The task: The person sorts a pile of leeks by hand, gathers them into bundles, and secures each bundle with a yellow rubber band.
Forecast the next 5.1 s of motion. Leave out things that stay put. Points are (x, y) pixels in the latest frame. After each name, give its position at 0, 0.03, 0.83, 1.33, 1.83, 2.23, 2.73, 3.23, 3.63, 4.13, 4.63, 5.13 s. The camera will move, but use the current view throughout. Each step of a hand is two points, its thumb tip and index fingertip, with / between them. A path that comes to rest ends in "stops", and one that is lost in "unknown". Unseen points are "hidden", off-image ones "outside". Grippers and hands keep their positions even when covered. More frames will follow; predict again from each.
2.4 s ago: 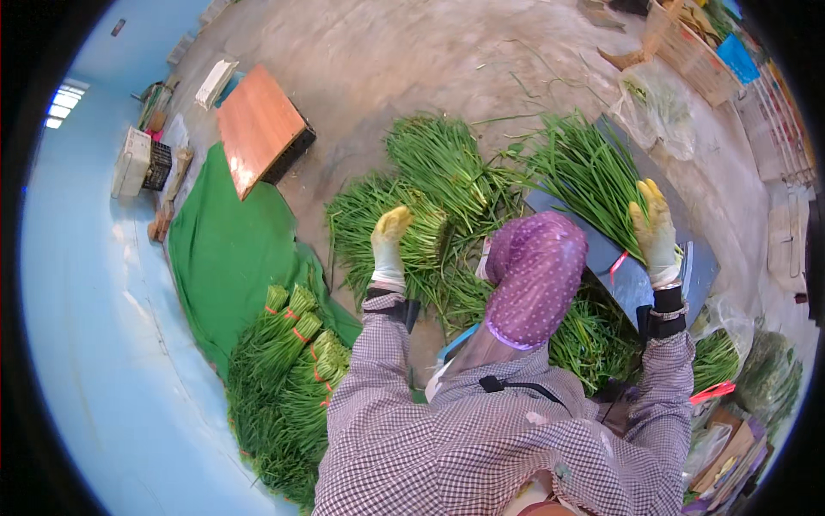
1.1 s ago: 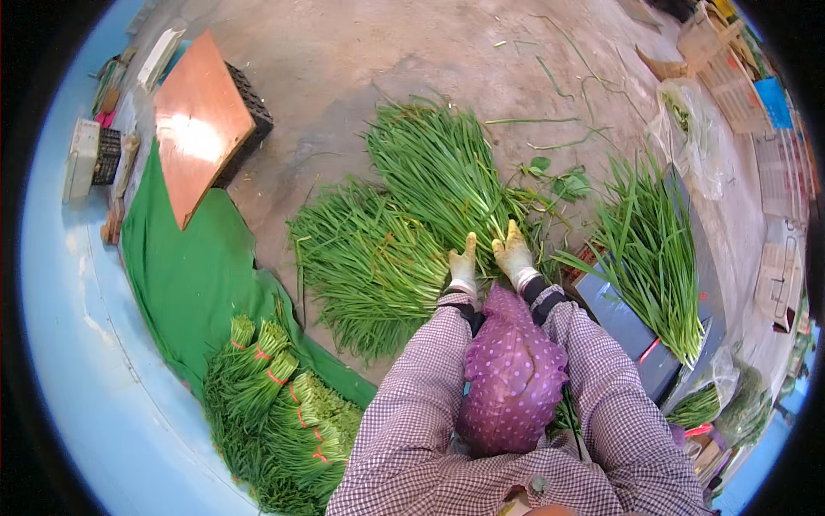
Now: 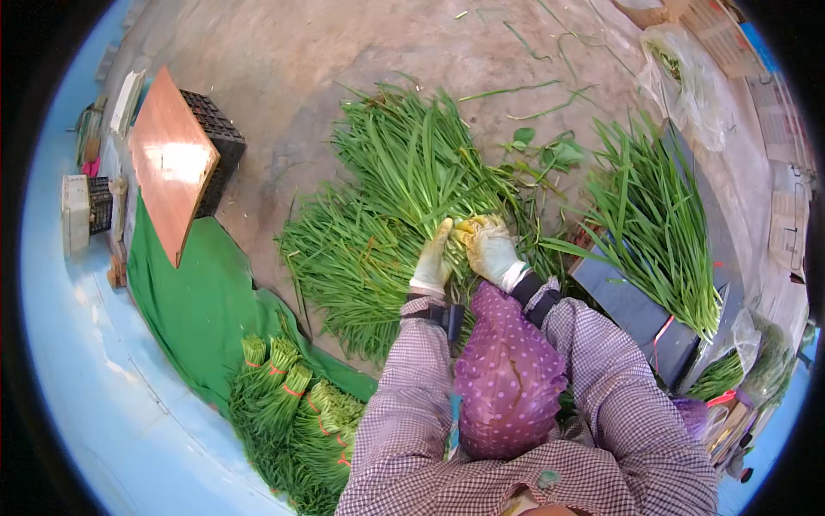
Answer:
handful of long green leeks: (419, 174) (418, 177) (378, 205) (316, 255) (137, 493) (776, 351) (734, 423) hidden (792, 342) (788, 347) (788, 340) (775, 378)
left hand: (441, 225)/(449, 220) (445, 225)/(452, 221) (406, 270)/(428, 261) (364, 324)/(381, 282) outside/(490, 460) (641, 413)/(659, 382) (666, 429)/(675, 395) unknown
right hand: (468, 243)/(462, 233) (468, 247)/(462, 237) (483, 246)/(465, 236) (485, 232)/(467, 224) outside (681, 472)/(731, 384) (701, 445)/(711, 415) unknown

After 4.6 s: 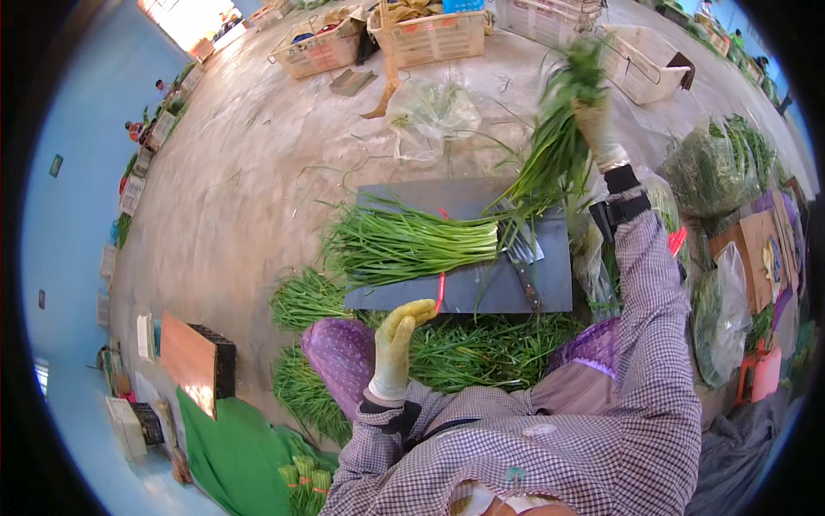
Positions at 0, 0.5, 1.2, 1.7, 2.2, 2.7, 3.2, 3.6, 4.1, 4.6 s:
handful of long green leeks: (558, 139) (616, 164) (419, 314) (352, 384) (345, 379) (327, 403) (326, 406) (328, 396) (325, 387) (322, 393)
left hand: (409, 316)/(426, 303) (414, 307)/(429, 295) (468, 326)/(463, 297) (298, 378)/(290, 351) (278, 386)/(268, 359) (288, 414)/(278, 395) (271, 419)/(260, 407) (252, 409)/(239, 396) (255, 403)/(240, 386) (257, 404)/(242, 389)
right hand: (566, 92)/(569, 78) (635, 120)/(633, 108) (515, 256)/(515, 192) (552, 201)/(554, 200) (498, 273)/(499, 261) (395, 353)/(403, 343) (458, 329)/(465, 330) (414, 364)/(399, 350) (482, 323)/(473, 333) (412, 354)/(409, 360)

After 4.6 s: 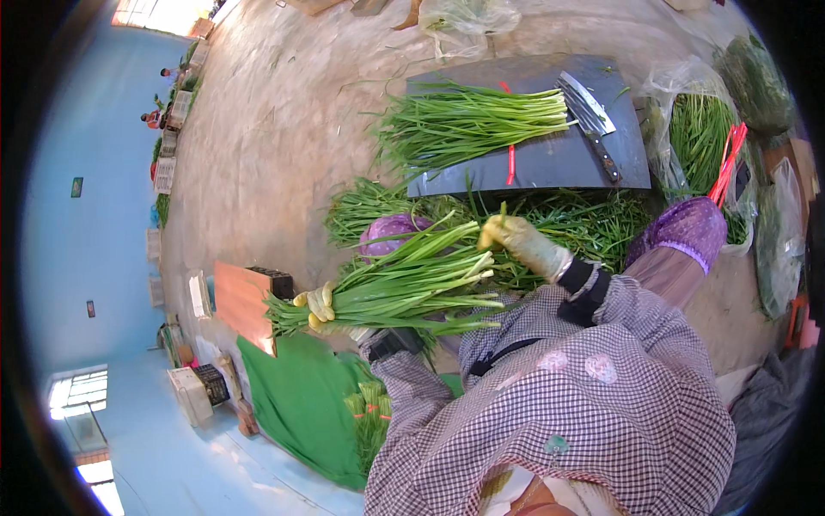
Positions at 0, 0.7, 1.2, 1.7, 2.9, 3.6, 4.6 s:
right hand: (489, 236)/(486, 245) (531, 238)/(539, 230) (463, 243)/(448, 235) (514, 258)/(503, 235) (464, 241)/(447, 241) (533, 217)/(526, 231) (469, 261)/(468, 264)

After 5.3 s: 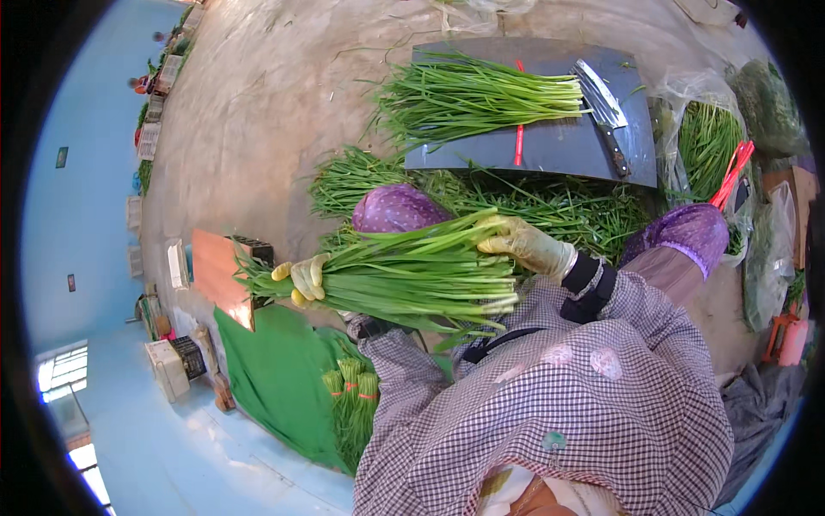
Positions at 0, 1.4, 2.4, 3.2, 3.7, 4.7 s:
handful of long green leeks: (389, 275) (388, 275) (392, 269) (383, 270) (388, 262) (395, 242)
left hand: (296, 293)/(276, 273) (299, 299)/(278, 279) (305, 297)/(285, 284) (297, 298)/(277, 282) (301, 282)/(283, 265) (299, 273)/(295, 249)
right hand: (477, 254)/(462, 243) (525, 227)/(529, 224) (554, 212)/(559, 216) (526, 235)/(519, 240) (506, 192)/(502, 201) (477, 213)/(462, 213)

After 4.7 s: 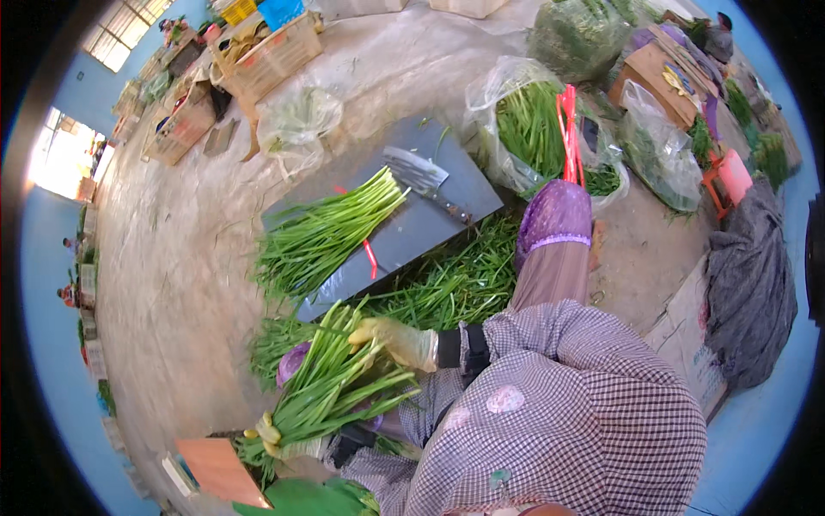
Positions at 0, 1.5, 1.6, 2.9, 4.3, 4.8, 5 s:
handful of long green leeks: (322, 387) (322, 397) (322, 397) (323, 386) (306, 389) stops
left hand: (265, 443)/(252, 426) (270, 445)/(252, 439) (270, 445)/(252, 439) (267, 431)/(253, 421) (255, 427)/(237, 413) (254, 427)/(239, 413) (252, 422)/(239, 406)
right hand: (356, 338)/(349, 343) (364, 325)/(367, 338) (367, 323)/(373, 336) (393, 312)/(407, 329) (351, 339)/(349, 330) (359, 331)/(345, 318) (346, 328)/(343, 316)

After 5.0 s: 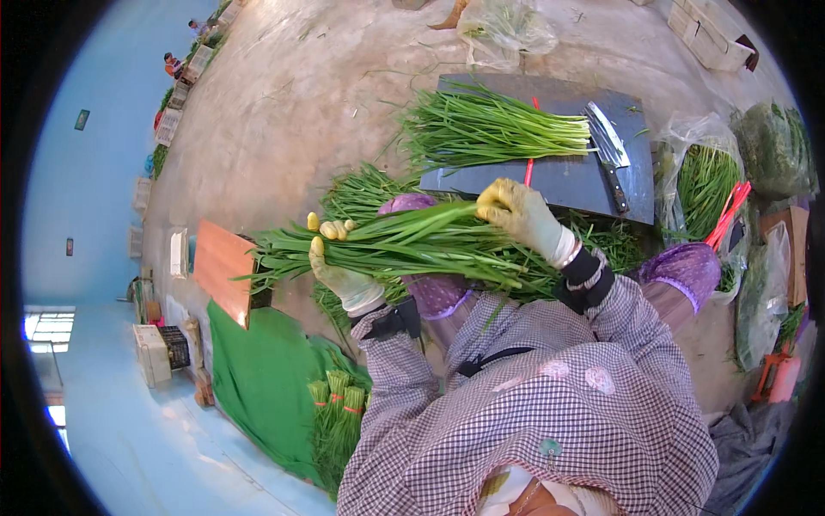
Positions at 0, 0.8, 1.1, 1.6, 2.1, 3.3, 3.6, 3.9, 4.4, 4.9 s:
handful of long green leeks: (397, 241) (376, 247) (386, 231) (394, 255) (393, 251) (386, 233) (389, 233) (391, 229) (393, 222) (395, 221)
left hand: (316, 240)/(314, 217) (335, 232)/(335, 217) (340, 230)/(339, 218) (322, 251)/(323, 234) (317, 255)/(316, 243) (316, 253)/(320, 248) (314, 256)/(319, 252) (315, 250)/(316, 245) (351, 245)/(330, 245) (347, 245)/(328, 244)
right hand: (480, 216)/(482, 204) (502, 204)/(509, 205) (556, 148)/(544, 148) (480, 253)/(468, 249) (604, 202)/(589, 214) (462, 234)/(453, 254) (575, 215)/(564, 223) (476, 227)/(483, 212) (524, 274)/(523, 235) (488, 234)/(483, 235)

